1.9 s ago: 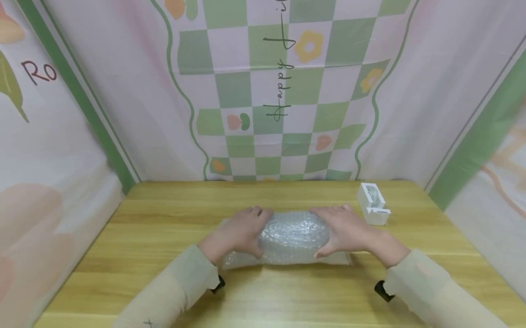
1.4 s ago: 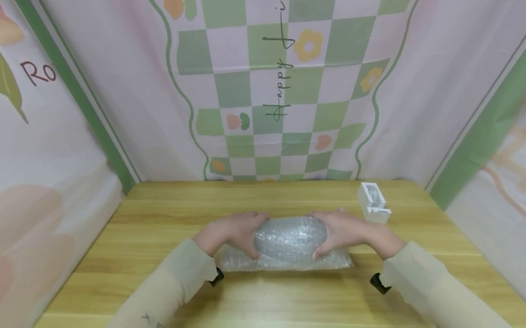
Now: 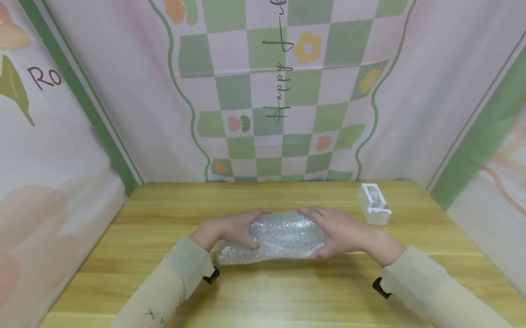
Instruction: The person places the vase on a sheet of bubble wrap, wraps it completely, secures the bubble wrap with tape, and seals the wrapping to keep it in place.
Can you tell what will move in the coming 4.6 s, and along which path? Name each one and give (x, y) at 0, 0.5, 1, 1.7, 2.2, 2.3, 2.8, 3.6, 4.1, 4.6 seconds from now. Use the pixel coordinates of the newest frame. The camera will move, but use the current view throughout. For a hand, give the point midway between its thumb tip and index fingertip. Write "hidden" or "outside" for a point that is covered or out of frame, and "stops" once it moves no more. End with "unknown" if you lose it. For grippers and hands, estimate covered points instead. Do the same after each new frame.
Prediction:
bubble-wrapped vase: (285, 236) (286, 231) (288, 229) (290, 227) (291, 225) (291, 225) (288, 224) (285, 221) (286, 229) (286, 229)
left hand: (275, 228) (277, 225) (280, 223) (287, 229) (283, 228) (283, 228) (283, 227) stops
right hand: (317, 232) (317, 225) (317, 222) (316, 221) (317, 218) (317, 218) (315, 218) (309, 218) stops

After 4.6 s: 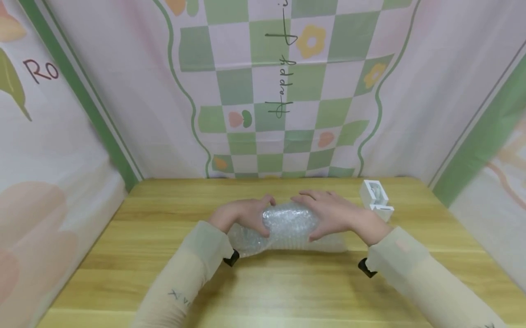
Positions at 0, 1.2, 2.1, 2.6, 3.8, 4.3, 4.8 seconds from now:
bubble-wrapped vase: (288, 226) (287, 221) (287, 216) (287, 215) (282, 213) (283, 220) (283, 220)
right hand: (310, 218) (310, 211) (308, 205) (310, 203) (309, 209) (312, 214) (314, 211)

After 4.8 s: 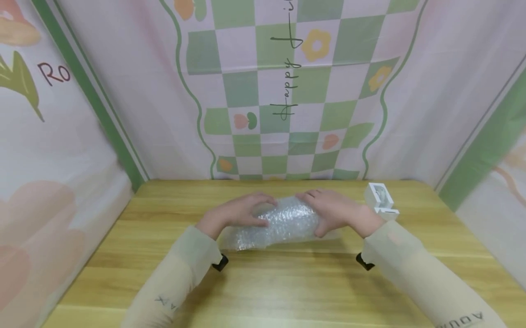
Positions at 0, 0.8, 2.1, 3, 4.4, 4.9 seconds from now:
right hand: (318, 213) (317, 213) (327, 208) (400, 195) unknown

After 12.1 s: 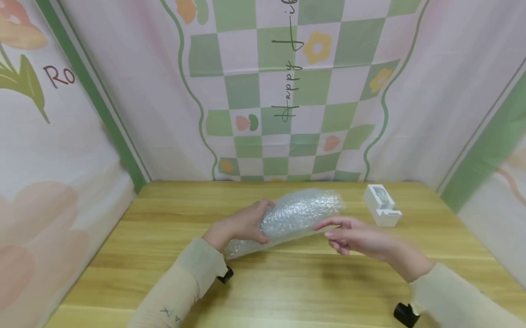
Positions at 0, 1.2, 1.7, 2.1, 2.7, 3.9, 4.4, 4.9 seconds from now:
strip of clear tape: (321, 231) (287, 222) (285, 221) (285, 219) (286, 218) (285, 219) (284, 216) hidden
right hand: (332, 232) (298, 222) (294, 221) (294, 219) (295, 218) (296, 224) (294, 221) (295, 219)

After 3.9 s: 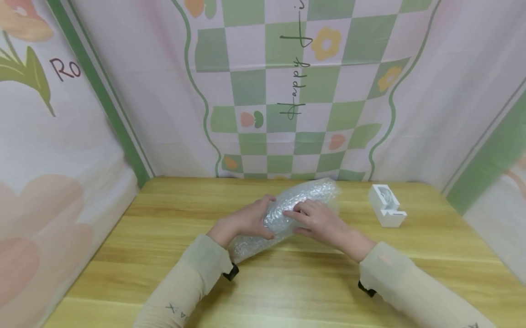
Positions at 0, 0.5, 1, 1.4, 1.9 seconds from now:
right hand: (300, 223) (298, 220) (299, 218) (306, 217) (314, 218)

